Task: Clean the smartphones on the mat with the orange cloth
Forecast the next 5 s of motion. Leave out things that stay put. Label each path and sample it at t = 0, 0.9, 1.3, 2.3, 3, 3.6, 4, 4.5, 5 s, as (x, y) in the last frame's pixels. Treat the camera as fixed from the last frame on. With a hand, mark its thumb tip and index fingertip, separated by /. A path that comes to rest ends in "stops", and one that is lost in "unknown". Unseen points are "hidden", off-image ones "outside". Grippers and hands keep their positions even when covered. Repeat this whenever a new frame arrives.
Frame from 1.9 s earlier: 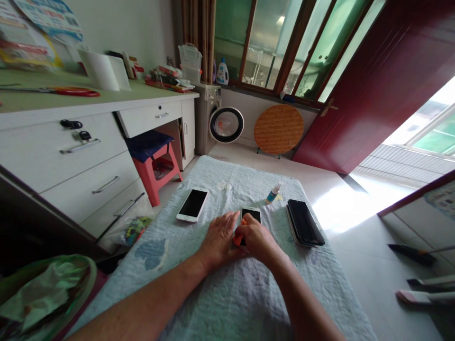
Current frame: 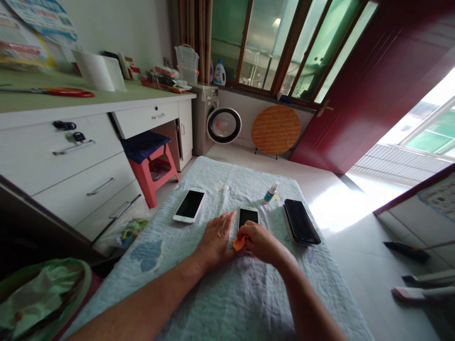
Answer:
orange cloth: (239, 243) (236, 229) (248, 218) (238, 222) (247, 211) (241, 207) (252, 212) (238, 210) (256, 210)
left hand: (243, 250)/(237, 213) (244, 251)/(238, 215) (246, 252)/(245, 223) (246, 257)/(247, 236) stops
right hand: (245, 241)/(237, 244) (239, 228)/(235, 234) (255, 218)/(251, 219) (242, 225)/(235, 225) (249, 222)/(244, 214) (246, 219)/(238, 210) (256, 223)/(248, 220) (242, 221)/(235, 214) (260, 220)/(251, 215)

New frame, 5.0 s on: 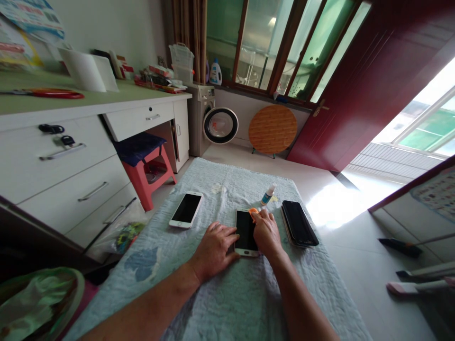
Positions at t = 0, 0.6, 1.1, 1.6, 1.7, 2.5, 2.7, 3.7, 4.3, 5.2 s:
orange cloth: (254, 212) (241, 245) (255, 224) (252, 248) (255, 247) (265, 252) (265, 252) (262, 247) (256, 250) (258, 247)
rose-gold smartphone: (246, 233) (246, 229) (247, 233) (247, 233) (248, 233) (247, 233) (247, 232) (243, 231) (235, 225) (241, 231)
left hand: (241, 256)/(242, 239) (244, 254)/(242, 233) (239, 255)/(243, 238) (239, 256)/(241, 238) (238, 256)/(242, 238) (240, 257)/(242, 238) (240, 257)/(242, 238) (250, 259)/(242, 235) (232, 243)/(238, 220) (248, 254)/(242, 228)
right hand: (258, 223)/(249, 218) (247, 254)/(240, 261) (260, 236)/(249, 226) (259, 253)/(250, 261) (262, 253)/(252, 257) (267, 246)/(258, 235) (266, 245)/(258, 233) (263, 243)/(259, 226) (256, 246)/(250, 231) (255, 238)/(253, 233)

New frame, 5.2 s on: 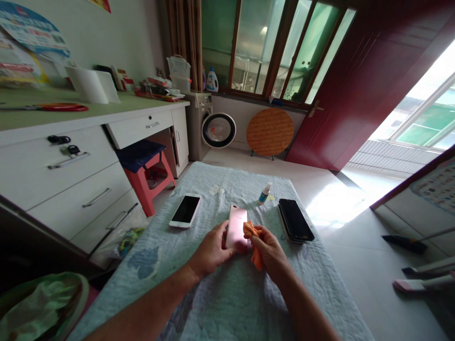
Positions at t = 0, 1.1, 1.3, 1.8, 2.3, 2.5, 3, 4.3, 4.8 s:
orange cloth: (254, 242) (246, 233) (242, 228) (234, 241) (248, 233) (240, 237) (247, 244) (238, 246) (230, 245)
left hand: (245, 249)/(239, 225) (234, 255)/(235, 231) (233, 253)/(235, 231) (235, 247)/(236, 235) (232, 255)/(236, 234) (235, 251)/(237, 233) (231, 255)/(236, 235) (230, 259)/(235, 234) (232, 255)/(235, 234)
right hand: (251, 234)/(249, 229) (249, 237)/(247, 232) (244, 237)/(236, 236) (236, 248)/(228, 251) (248, 238)/(243, 243) (239, 244)/(236, 250) (253, 251)/(243, 255) (240, 254)/(234, 257) (234, 254)/(229, 256)

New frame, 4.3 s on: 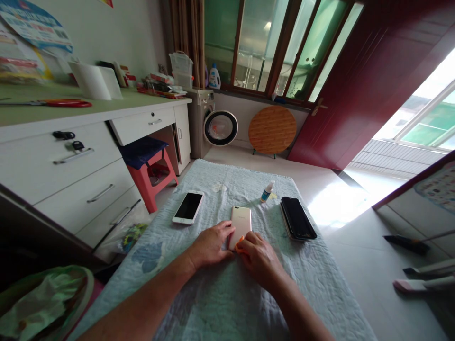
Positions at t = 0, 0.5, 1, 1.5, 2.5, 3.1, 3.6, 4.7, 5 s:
orange cloth: (240, 243) (233, 242) (249, 239) (242, 232) (248, 240) (250, 212) (251, 214) (234, 246) (245, 248)
left hand: (233, 256)/(238, 232) (235, 252)/(237, 231) (231, 251)/(237, 230) (233, 249)/(238, 230) (231, 251)/(237, 228) (235, 253)/(238, 230) (234, 252)/(238, 229) (228, 240)/(237, 230) (226, 242)/(237, 230)
right hand: (242, 251)/(237, 254) (236, 251)/(232, 252) (250, 243)/(248, 248) (240, 243)/(236, 245) (249, 243)/(247, 250) (249, 213)/(247, 219) (250, 216)/(247, 223) (235, 250)/(232, 253) (249, 251)/(244, 255)

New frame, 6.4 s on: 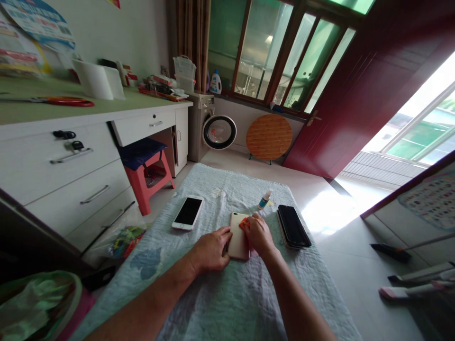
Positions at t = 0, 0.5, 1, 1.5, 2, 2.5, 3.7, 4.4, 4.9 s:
orange cloth: (245, 224) (239, 213) (235, 213) (245, 214) (230, 212) (244, 215) (241, 228) (249, 227) (249, 254)
left hand: (227, 255)/(237, 238) (234, 260)/(237, 235) stops
right hand: (244, 223)/(245, 229) (240, 212)/(240, 217) (236, 211)/(236, 215) (245, 212)/(246, 217) (231, 211)/(232, 215) (244, 211)/(246, 217) (241, 227)/(240, 230) (249, 222)/(250, 230) (249, 251)/(249, 261)

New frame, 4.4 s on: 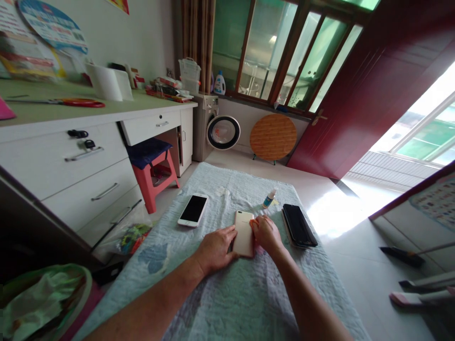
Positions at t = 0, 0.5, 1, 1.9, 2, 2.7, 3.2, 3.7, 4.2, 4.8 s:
orange cloth: (254, 225) (254, 252) (253, 218) (238, 208) (242, 211) (242, 246) (247, 213) (253, 237) (248, 253) (238, 252)
left hand: (238, 256)/(240, 234) (238, 257)/(238, 233) (238, 255)/(241, 235) (240, 257)/(241, 234) (240, 257)/(241, 234) (243, 255)/(240, 235) (239, 255)/(242, 236) (237, 256)/(239, 234) (237, 243)/(239, 234) (233, 243)/(240, 234)
right hand: (254, 220)/(255, 228) (254, 249)/(254, 259) (253, 216)/(254, 222) (237, 208)/(237, 211) (243, 208)/(243, 211) (241, 247)/(242, 254) (247, 211)/(247, 214) (252, 235)/(253, 239) (249, 254)/(249, 258) (239, 253)/(239, 255)

